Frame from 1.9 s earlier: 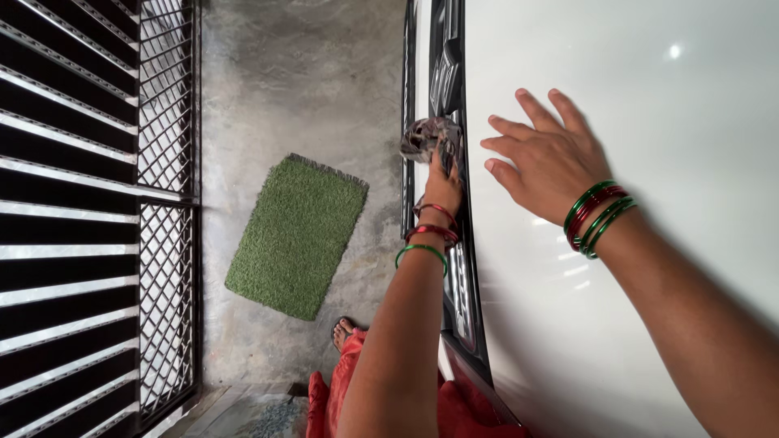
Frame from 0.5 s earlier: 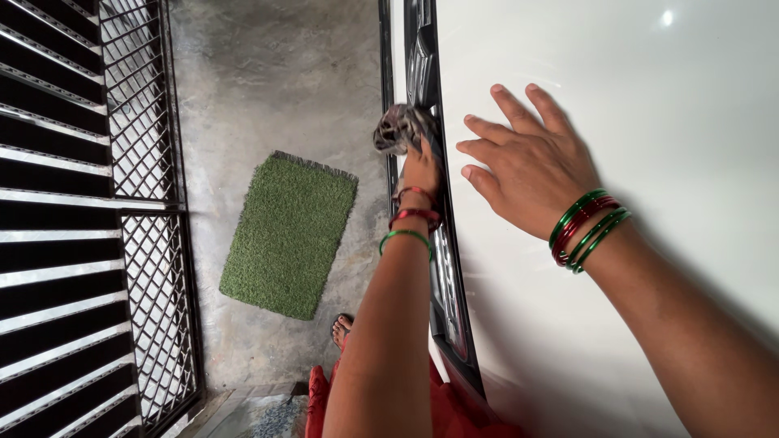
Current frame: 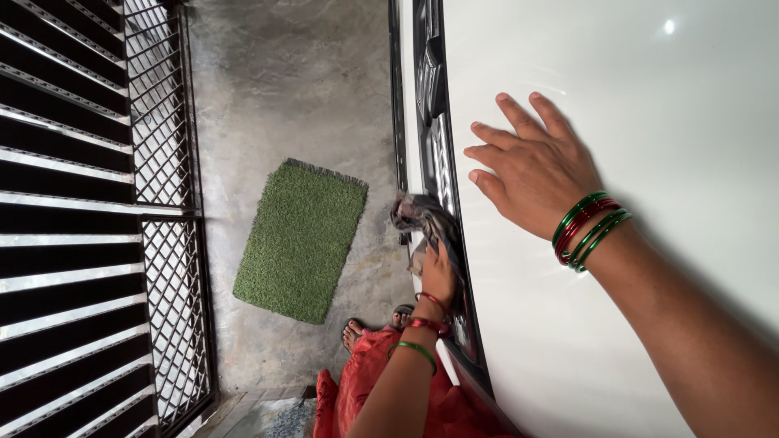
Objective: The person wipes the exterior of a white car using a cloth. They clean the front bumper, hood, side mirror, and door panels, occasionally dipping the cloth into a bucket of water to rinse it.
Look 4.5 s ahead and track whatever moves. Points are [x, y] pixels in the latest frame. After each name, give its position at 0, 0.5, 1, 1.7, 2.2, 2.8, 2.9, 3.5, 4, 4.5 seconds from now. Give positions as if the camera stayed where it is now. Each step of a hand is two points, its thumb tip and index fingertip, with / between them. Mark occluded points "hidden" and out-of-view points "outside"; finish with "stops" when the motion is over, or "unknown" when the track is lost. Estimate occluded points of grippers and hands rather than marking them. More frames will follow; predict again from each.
checkered cleaning cloth: [424, 221] [405, 161] [415, 142] [424, 233] [414, 99] [420, 119] [422, 136] [417, 51] [424, 61] [425, 94]
left hand: [444, 259]/[438, 234] [427, 166]/[400, 164] [428, 155]/[421, 152] [444, 254]/[431, 240] [431, 98]/[425, 101] [432, 133]/[424, 130] [436, 153]/[432, 147] [435, 64]/[431, 50] [439, 78]/[439, 70] [444, 113]/[441, 100]
right hand: [475, 173]/[474, 155] [476, 173]/[474, 152] [474, 176]/[475, 153] [476, 175]/[472, 151] [481, 179]/[473, 148] [479, 171]/[474, 142] [479, 171]/[476, 143] [477, 162]/[475, 134] [472, 152]/[470, 123] [462, 133]/[457, 85]

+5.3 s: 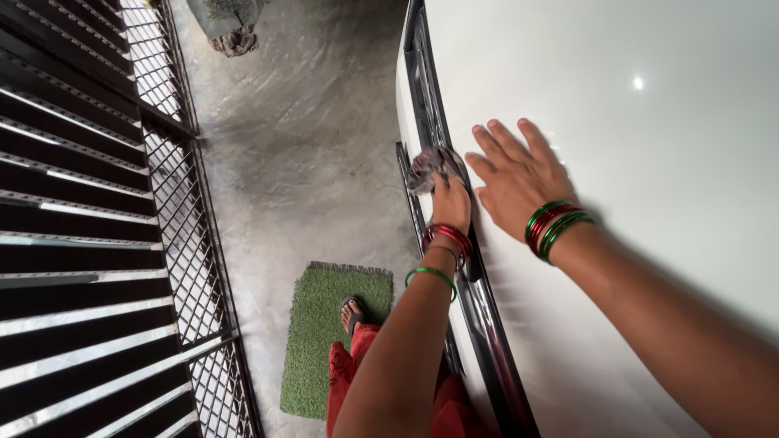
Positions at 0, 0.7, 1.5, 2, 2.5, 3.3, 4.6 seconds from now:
checkered cleaning cloth: [433, 168] [428, 168] [415, 125] [413, 171] [424, 226] [412, 162] [408, 125]
left hand: [451, 174]/[443, 169] [446, 182]/[441, 179] [431, 129]/[431, 134] [430, 194]/[427, 195] [443, 235]/[441, 245] [433, 175]/[428, 177] [426, 137]/[423, 143]
right hand: [482, 191]/[472, 152] [493, 177]/[470, 144] [478, 181]/[468, 150] [475, 179]/[466, 153] [477, 183]/[466, 153] [473, 175]/[462, 152] [451, 97]/[432, 75]

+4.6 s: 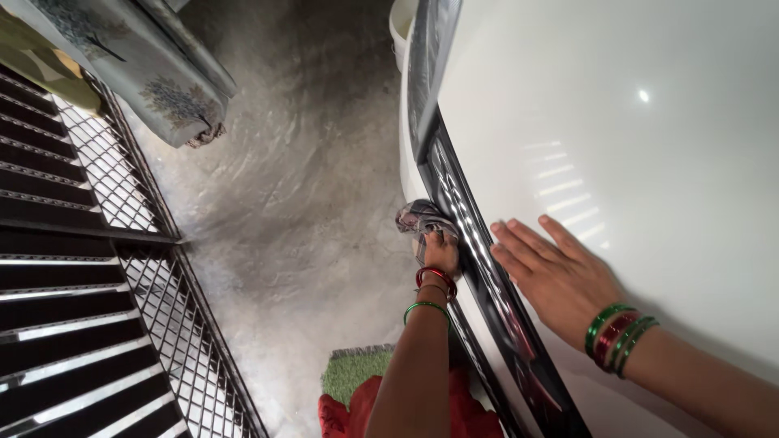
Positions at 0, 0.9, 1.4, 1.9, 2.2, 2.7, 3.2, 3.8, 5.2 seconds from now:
checkered cleaning cloth: [425, 223] [400, 157] [398, 130] [402, 65] [410, 33] outside [453, 4] outside outside
left hand: [448, 235]/[444, 237] [407, 164]/[403, 168] [403, 137]/[401, 143] [409, 67]/[413, 76] [417, 41]/[420, 49] outside [468, 53]/[470, 63] outside outside
right hand: [525, 275]/[488, 240] [458, 84]/[447, 57] [451, 71]/[442, 48] [449, 86]/[441, 56] [439, 81]/[434, 48] [433, 52]/[424, 7] [441, 57]/[433, 33] outside outside

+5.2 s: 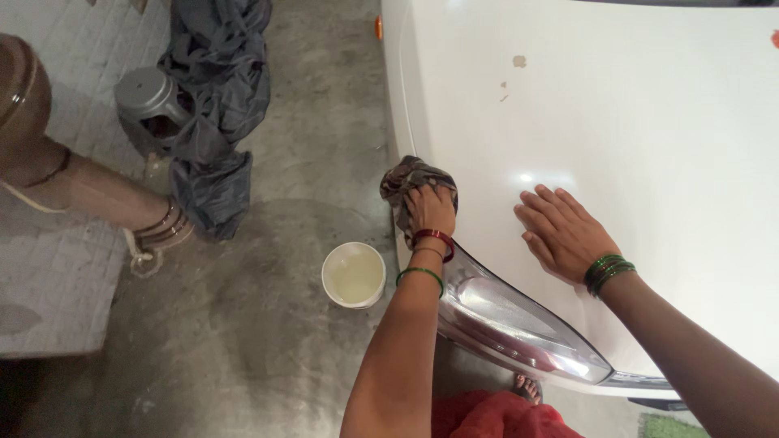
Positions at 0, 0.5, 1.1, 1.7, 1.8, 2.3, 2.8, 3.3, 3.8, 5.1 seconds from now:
checkered cleaning cloth: [416, 187] [453, 209] [439, 127] [417, 83] [419, 81] [436, 121] [448, 123] [457, 93] [459, 51] [462, 35]
left hand: [442, 186]/[425, 183] [497, 235]/[482, 225] [475, 148]/[458, 143] [447, 89]/[431, 90] [448, 92]/[432, 91] [466, 152]/[456, 145] [463, 180]/[480, 144] [460, 158]/[474, 123] [474, 101]/[488, 56] [469, 90]/[486, 48]
right hand: [524, 233]/[518, 207] [530, 231]/[527, 198] [530, 230]/[530, 197] [529, 230]/[530, 200] [531, 230]/[532, 200] [502, 194]/[512, 166] [442, 141]/[474, 123] [441, 93]/[479, 87] [447, 40]/[488, 31] [460, 26]/[491, 19]

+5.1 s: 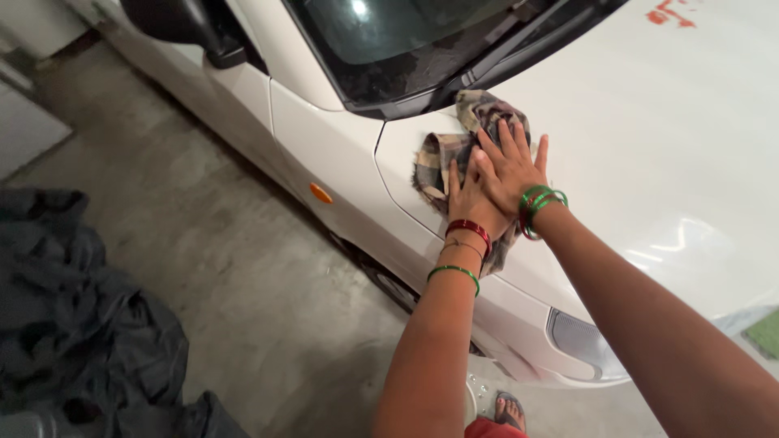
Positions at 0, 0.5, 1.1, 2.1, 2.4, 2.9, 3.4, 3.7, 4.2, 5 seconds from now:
checkered cleaning cloth: [470, 158] [550, 223] [587, 239] [429, 166] [435, 187] [513, 247] [597, 297] [648, 313] [593, 291] [407, 248]
left hand: [522, 197]/[501, 154] [495, 225]/[503, 199] [417, 157]/[404, 126] [409, 148]/[405, 123] [408, 148]/[403, 124] [419, 167]/[402, 125] [420, 165]/[401, 124] [419, 165]/[401, 124] [415, 156]/[406, 126] [412, 150]/[406, 126]
right hand: [478, 155]/[482, 129] [572, 219]/[603, 193] [582, 229]/[644, 238] [389, 192]/[407, 148] [412, 220]/[414, 180] [498, 283]/[498, 249] [585, 324]/[596, 290] [632, 332]/[651, 301] [539, 309]/[568, 280] [387, 254]/[384, 229]

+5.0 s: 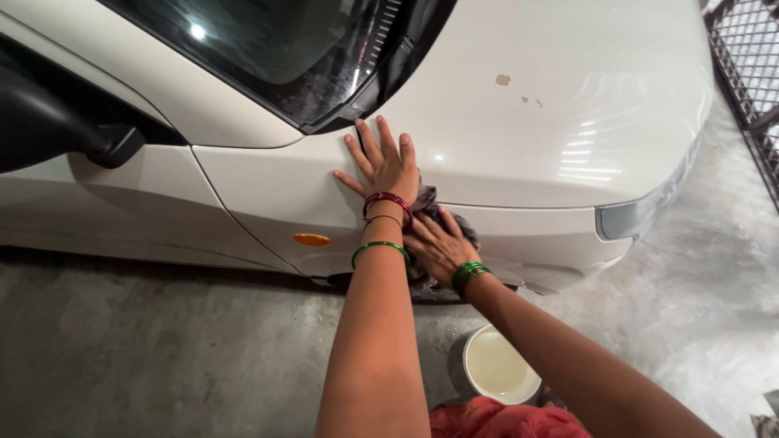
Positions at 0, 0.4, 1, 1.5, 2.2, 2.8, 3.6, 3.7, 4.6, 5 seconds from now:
checkered cleaning cloth: [436, 237] [495, 226] [580, 232] [527, 221] [606, 225] [566, 278] [624, 238] [626, 238] [514, 289] [515, 276]
left hand: [410, 136]/[380, 120] [412, 139]/[380, 119] [420, 141]/[381, 120] [417, 147]/[387, 125] [541, 158]/[527, 115] [540, 159]/[521, 123] stops
right hand: [420, 254]/[401, 233] [499, 243]/[493, 223] [569, 216]/[608, 191] [480, 222]/[521, 191] [593, 206]/[631, 188] [621, 256]/[605, 261] [634, 219]/[637, 227] [641, 219]/[644, 224] [563, 269]/[534, 259] [560, 260]/[532, 251]

